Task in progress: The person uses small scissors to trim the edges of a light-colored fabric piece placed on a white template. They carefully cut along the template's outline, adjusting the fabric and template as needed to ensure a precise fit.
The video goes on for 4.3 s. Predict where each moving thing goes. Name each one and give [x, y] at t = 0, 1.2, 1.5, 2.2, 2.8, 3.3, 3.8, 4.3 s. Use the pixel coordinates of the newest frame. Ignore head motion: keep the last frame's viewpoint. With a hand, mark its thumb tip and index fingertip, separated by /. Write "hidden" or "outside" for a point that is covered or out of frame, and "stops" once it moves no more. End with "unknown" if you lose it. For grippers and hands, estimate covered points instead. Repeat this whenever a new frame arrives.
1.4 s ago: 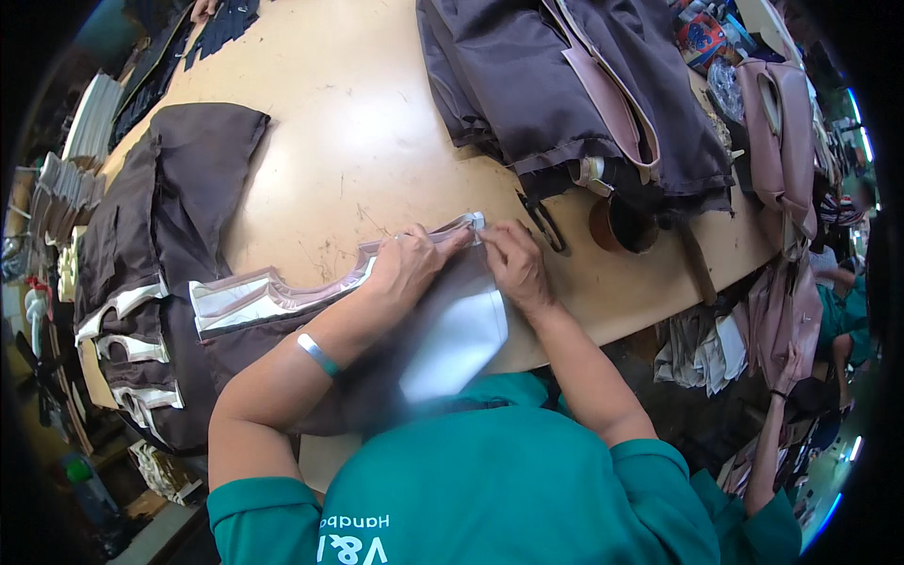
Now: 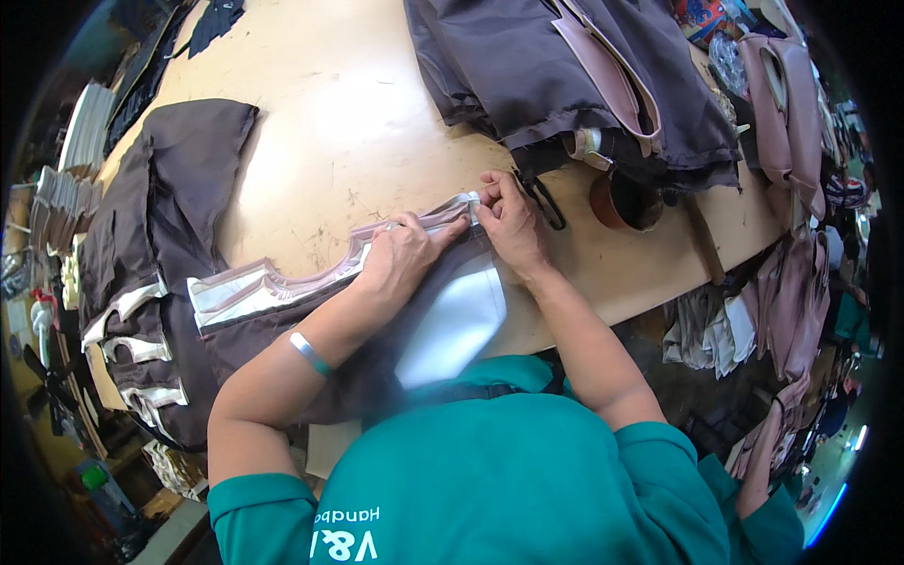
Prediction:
brown fabric bag lining with white and pink trim: [364, 322] [328, 318] [321, 321] [352, 311] [356, 304] [350, 306] [344, 307] [337, 306]
small black thread snips: [541, 199] [541, 199] [541, 199] [541, 199] [541, 199] [534, 204] [525, 210] [512, 197]
left hand: [416, 240]/[467, 213] [393, 252]/[398, 233] [380, 239]/[383, 231] [362, 243]/[356, 231] [359, 239]/[357, 226] [457, 221]/[450, 208] [454, 219]/[450, 210] [433, 231]/[428, 220]
right hand: [478, 208]/[484, 178] [484, 211]/[483, 188] [482, 215]/[482, 191] [482, 212]/[487, 182] [486, 214]/[493, 180] [533, 214]/[533, 196] [513, 221]/[516, 200] [485, 217]/[480, 206]

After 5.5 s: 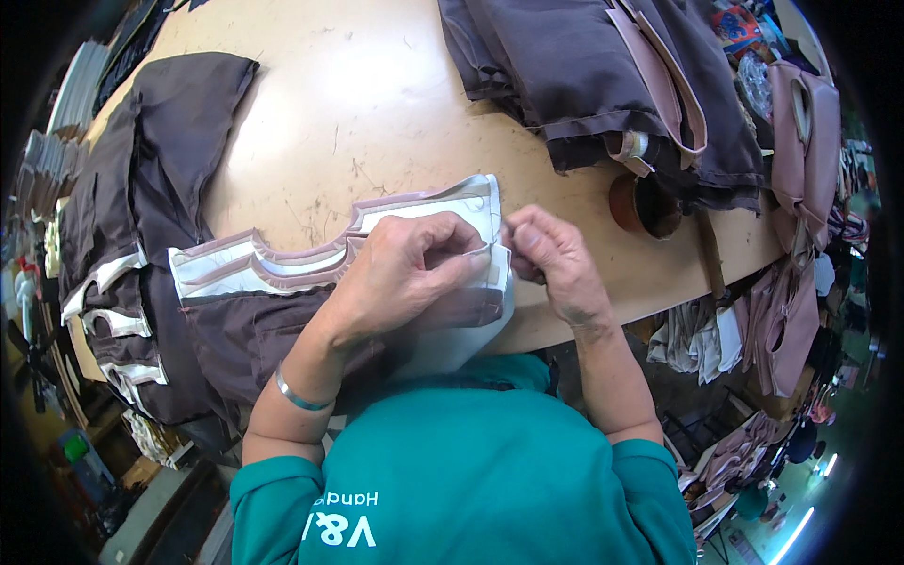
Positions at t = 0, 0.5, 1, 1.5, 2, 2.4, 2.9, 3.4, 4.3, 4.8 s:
brown fabric bag lining with white and pink trim: [339, 297] [336, 298] [331, 298] [342, 292] [338, 291] [335, 293] [339, 290] [325, 291] [312, 300] [316, 298]
small black thread snips: hidden [533, 221] [537, 244] [534, 218] [527, 225] [527, 241] [520, 230] [510, 242] [439, 253] [440, 251]
left hand: [476, 262]/[468, 252] [469, 238]/[462, 227] [483, 261]/[483, 246] [477, 239]/[474, 221] [469, 259]/[456, 238] [477, 270]/[454, 245] [468, 260]/[456, 233] [448, 247]/[436, 234] [405, 252]/[387, 215] [407, 260]/[384, 228]
right hand: [525, 227]/[496, 241] [513, 237]/[500, 220] [509, 260]/[505, 240] [510, 231]/[508, 221] [508, 243]/[491, 239] [496, 257]/[487, 248] [490, 250]/[483, 244] [484, 247]/[471, 239] [444, 283]/[436, 222] [445, 278]/[440, 218]

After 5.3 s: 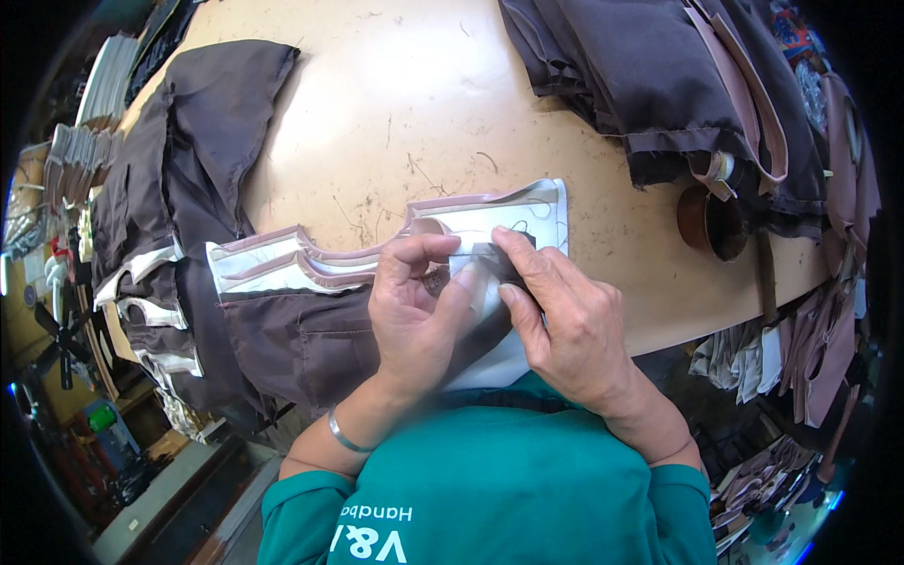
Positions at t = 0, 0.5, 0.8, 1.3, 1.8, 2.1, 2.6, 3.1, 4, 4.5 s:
small black thread snips: [506, 265] [505, 263] [504, 260] [498, 257] [521, 250] [507, 268] [501, 263] [513, 265] [503, 259] [503, 259]
left hand: [463, 274]/[439, 237] [470, 278]/[448, 248] [471, 270]/[451, 244] [466, 264]/[450, 238] [483, 283]/[470, 257] [481, 279]/[461, 249] [468, 266]/[453, 241] [472, 275]/[453, 244] [468, 264]/[450, 235] [467, 269]/[449, 240]

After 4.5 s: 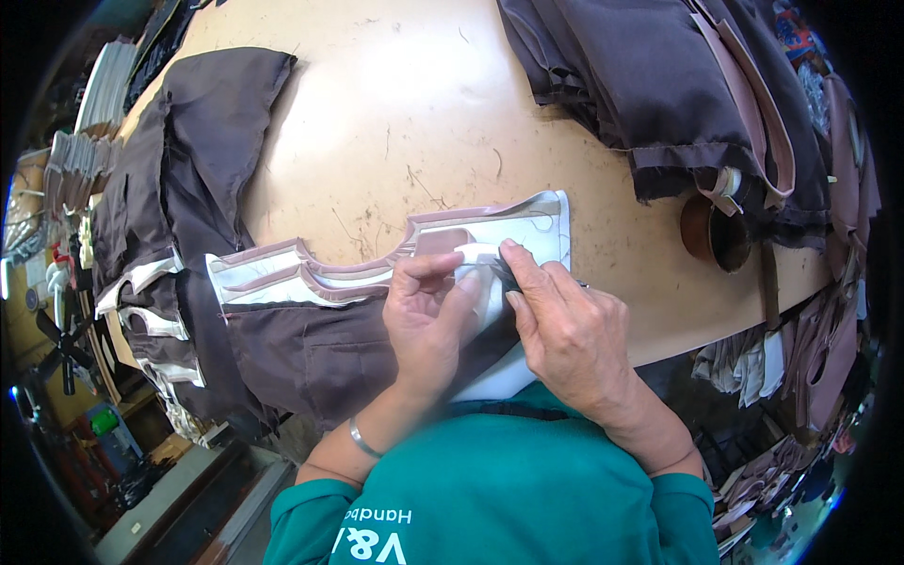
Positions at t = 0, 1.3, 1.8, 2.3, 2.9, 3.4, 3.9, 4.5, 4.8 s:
brown fabric bag lining with white and pink trim: [376, 319] [394, 318] stops
small black thread snips: [506, 275] [538, 273] [534, 298] [533, 297] [536, 281] [530, 298] [533, 297] [530, 297] [524, 293]
left hand: [469, 286]/[450, 256] [505, 307]/[490, 283] [497, 304]/[479, 277] [499, 306]/[481, 279] [500, 306]/[485, 277] [504, 309]/[482, 278] [508, 309]/[487, 284] stops
right hand: [518, 302]/[515, 244] [539, 297]/[544, 243] [544, 322]/[541, 259] [543, 318]/[540, 258] [532, 307]/[537, 251] [533, 323]/[541, 257] [539, 318]/[543, 258] [532, 324]/[540, 259] [533, 313]/[536, 261]

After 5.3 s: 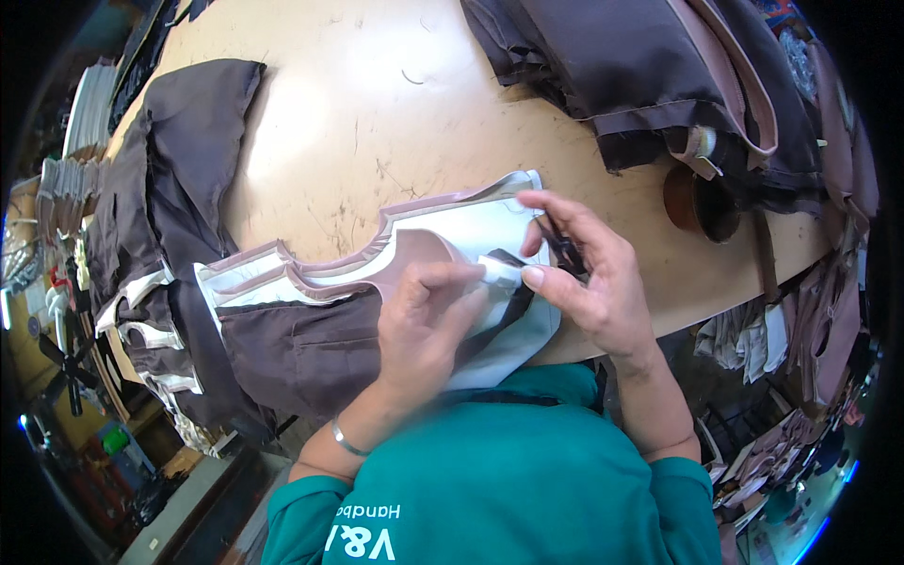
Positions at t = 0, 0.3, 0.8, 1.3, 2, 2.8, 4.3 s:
brown fabric bag lining with white and pink trim: [370, 311] [334, 327] [334, 345] [317, 349] [330, 325] [336, 319] [358, 309]
small black thread snips: [564, 249] [516, 256] [517, 270] [510, 281] [486, 253] [524, 237] [490, 277]
left hand: [477, 301]/[470, 274] [461, 310]/[443, 288] [467, 328]/[447, 313] [470, 345]/[431, 321] [436, 312]/[430, 304] [458, 299]/[439, 278] [458, 287]/[463, 281]
right hand: [529, 276]/[518, 215] [500, 299]/[466, 249] [510, 306]/[469, 256] [475, 325]/[450, 236] [465, 284]/[443, 208] [494, 278]/[476, 218] [502, 306]/[485, 238]

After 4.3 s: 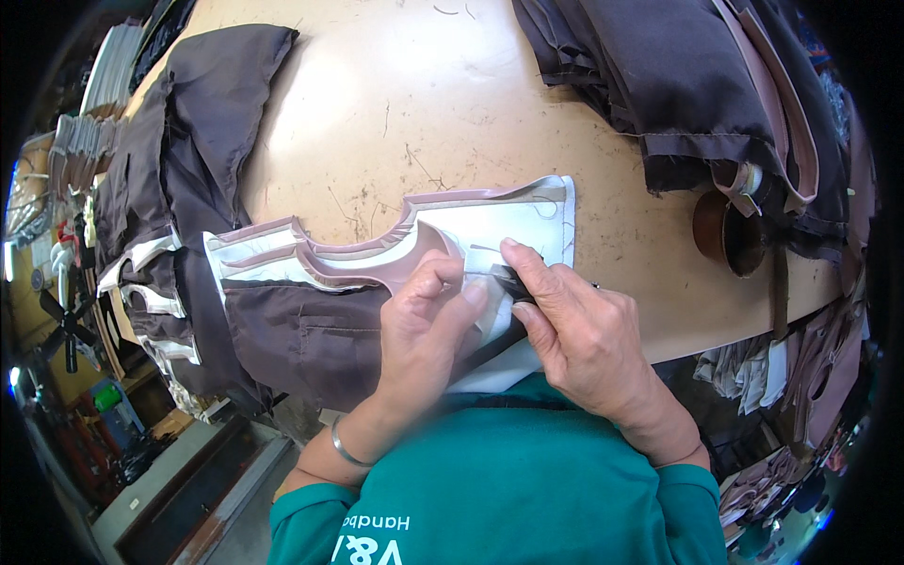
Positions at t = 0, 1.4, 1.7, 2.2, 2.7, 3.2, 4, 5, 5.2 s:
brown fabric bag lining with white and pink trim: [373, 302] [373, 301] [368, 304] [361, 308] [310, 322] [318, 306] [329, 309] [342, 304] [338, 310]
small black thread snips: [514, 284] [506, 273] [509, 257] [500, 270] [383, 167] [402, 192] [420, 206] [430, 211] [438, 214]
left hand: [480, 291]/[486, 284] [463, 282]/[475, 265] [458, 287]/[474, 255] [451, 279]/[462, 252] [355, 200]/[365, 179] [378, 203]/[385, 186] [400, 222]/[407, 199] [408, 222]/[426, 205] [405, 222]/[423, 202]
right hand: [522, 315]/[515, 243] [514, 302]/[505, 230] [505, 282]/[502, 213] [514, 302]/[494, 229] [392, 201]/[360, 119] [425, 215]/[384, 144] [437, 227]/[402, 161] [442, 233]/[413, 170] [444, 234]/[420, 172]

